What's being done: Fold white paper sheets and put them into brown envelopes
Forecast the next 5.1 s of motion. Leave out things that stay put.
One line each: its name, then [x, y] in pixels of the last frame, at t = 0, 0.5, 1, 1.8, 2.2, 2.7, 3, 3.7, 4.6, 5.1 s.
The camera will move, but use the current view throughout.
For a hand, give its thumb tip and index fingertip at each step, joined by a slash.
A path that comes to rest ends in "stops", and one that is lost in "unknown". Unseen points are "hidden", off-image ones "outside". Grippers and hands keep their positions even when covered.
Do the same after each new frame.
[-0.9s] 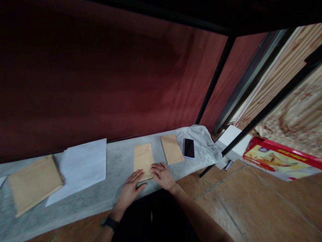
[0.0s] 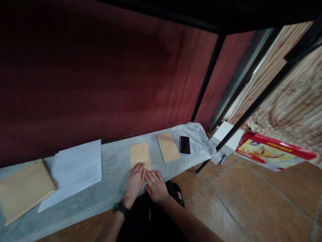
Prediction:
left hand: [144, 172]/[145, 165] [150, 152]/[148, 146] [136, 180]/[137, 171] [139, 171]/[136, 166] [144, 170]/[140, 168] [139, 171]/[137, 169] [140, 173]/[138, 170] [150, 152]/[150, 146] [147, 184]/[151, 172] [148, 187]/[152, 174]
right hand: [145, 187]/[144, 176] [144, 189]/[142, 177] [144, 187]/[143, 175] [143, 181]/[144, 170] [147, 165]/[145, 174] [150, 172]/[146, 176] [149, 182]/[148, 171] [148, 182]/[147, 171] [151, 169]/[147, 164] [145, 158]/[146, 150]

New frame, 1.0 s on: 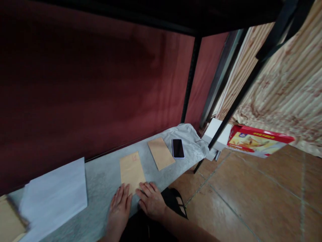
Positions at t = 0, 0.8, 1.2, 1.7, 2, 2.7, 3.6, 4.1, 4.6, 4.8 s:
small brown envelope: [132, 173] [130, 173] [135, 166] [135, 172] [135, 172] [136, 174] [134, 170] stops
left hand: [130, 197]/[130, 187] [131, 188]/[127, 183] [136, 185]/[132, 183] [132, 187]/[129, 185] [132, 189]/[130, 185] [142, 163]/[141, 156] [142, 200]/[145, 185] [143, 203]/[146, 187] [141, 202]/[146, 187] [141, 190]/[144, 179]
right hand: [138, 205]/[136, 192] [137, 198]/[137, 184] [139, 180]/[138, 190] [143, 186]/[140, 192] [143, 198]/[141, 185] [143, 197]/[140, 185] [144, 182]/[140, 177] [137, 170]/[138, 161] [146, 195]/[143, 184] [147, 199]/[143, 185]

